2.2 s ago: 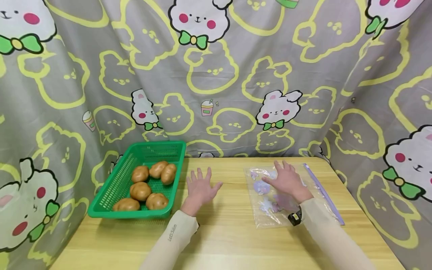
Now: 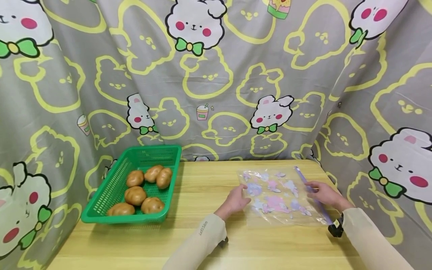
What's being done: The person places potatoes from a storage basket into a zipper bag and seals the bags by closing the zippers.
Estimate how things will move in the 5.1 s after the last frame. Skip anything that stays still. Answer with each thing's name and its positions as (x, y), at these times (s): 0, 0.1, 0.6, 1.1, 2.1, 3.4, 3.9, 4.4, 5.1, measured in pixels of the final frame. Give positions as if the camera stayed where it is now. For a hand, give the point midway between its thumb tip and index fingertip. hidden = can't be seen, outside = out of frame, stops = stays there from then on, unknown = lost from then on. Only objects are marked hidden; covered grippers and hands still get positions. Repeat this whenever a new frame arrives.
clear printed zipper bag with purple zip: (279, 198) (277, 198) (270, 199) (259, 199) (242, 188) (249, 183) (248, 178) (246, 181) (241, 186)
left hand: (250, 195) (249, 195) (240, 198) (228, 194) (213, 184) (207, 183) (217, 166) (220, 150) (222, 154)
right hand: (308, 191) (307, 191) (302, 193) (292, 192) (277, 194) (276, 169) (273, 155) (267, 151) (260, 153)

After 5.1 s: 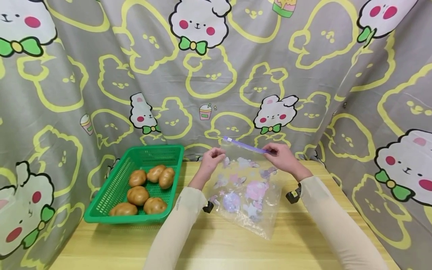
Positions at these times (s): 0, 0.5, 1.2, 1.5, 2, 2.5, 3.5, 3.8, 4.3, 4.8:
clear printed zipper bag with purple zip: (244, 187) (241, 188) (243, 181) (245, 183) (253, 188) (260, 190) (259, 187) (260, 187) (258, 188) (257, 190)
left hand: (225, 155) (214, 155) (211, 156) (211, 151) (214, 159) (223, 175) (234, 183) (236, 182) (237, 179) (240, 182)
right hand: (265, 154) (276, 154) (273, 159) (274, 158) (273, 152) (270, 148) (259, 144) (258, 145) (251, 159) (239, 165)

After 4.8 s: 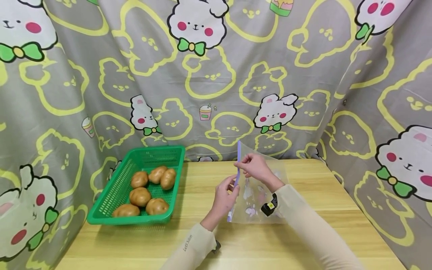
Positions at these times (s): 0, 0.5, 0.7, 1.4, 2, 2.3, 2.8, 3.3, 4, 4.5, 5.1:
clear printed zipper bag with purple zip: (257, 189) (257, 191) (257, 192) (251, 190) (249, 189) (249, 189) (248, 186) (246, 185) (246, 179) (246, 178) (248, 175)
left hand: (240, 181) (241, 183) (241, 184) (240, 186) (236, 188) (233, 187) (227, 185) (224, 183) (215, 181) (216, 182) (212, 180)
right hand: (239, 165) (240, 166) (241, 166) (239, 166) (237, 165) (237, 165) (239, 166) (240, 171) (245, 162) (247, 161) (254, 160)

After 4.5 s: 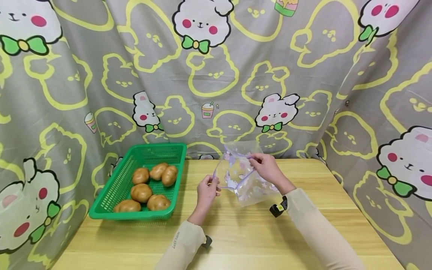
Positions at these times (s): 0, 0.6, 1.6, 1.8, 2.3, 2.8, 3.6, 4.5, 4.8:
clear printed zipper bag with purple zip: (248, 176) (250, 173) (255, 186) stops
left hand: (218, 179) (214, 178) (224, 180) (222, 179) (205, 163) (180, 150) (174, 166) (171, 172) (172, 173)

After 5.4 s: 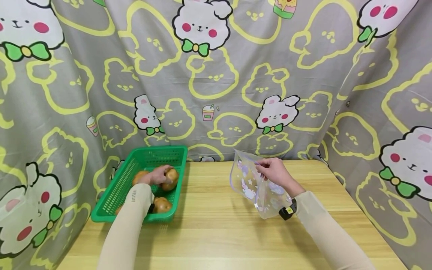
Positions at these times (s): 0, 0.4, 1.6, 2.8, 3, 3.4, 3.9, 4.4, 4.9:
brown potato: (169, 179) (169, 178) (175, 152) (224, 161) (228, 164) (235, 170) (235, 172) stops
left hand: (172, 176) (171, 175) (173, 146) (223, 156) (226, 160) (233, 168) stops
right hand: (256, 168) (256, 167) (257, 166) (255, 166) (255, 166) (254, 166) (253, 164) (250, 162) (250, 161)

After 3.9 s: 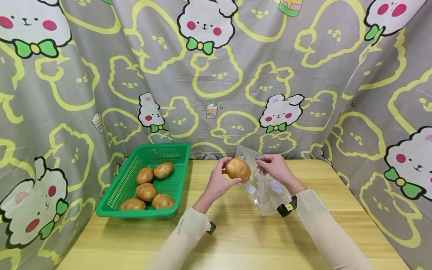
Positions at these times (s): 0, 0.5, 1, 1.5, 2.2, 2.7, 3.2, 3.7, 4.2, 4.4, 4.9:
clear printed zipper bag with purple zip: (262, 184) (259, 184) (259, 184) (257, 183) (253, 183) stops
brown potato: (238, 170) (238, 172) (238, 172) (251, 183) (256, 187) stops
left hand: (237, 169) (237, 169) (236, 169) (234, 168) (210, 170) (176, 176) (168, 191) (166, 195) (164, 201) stops

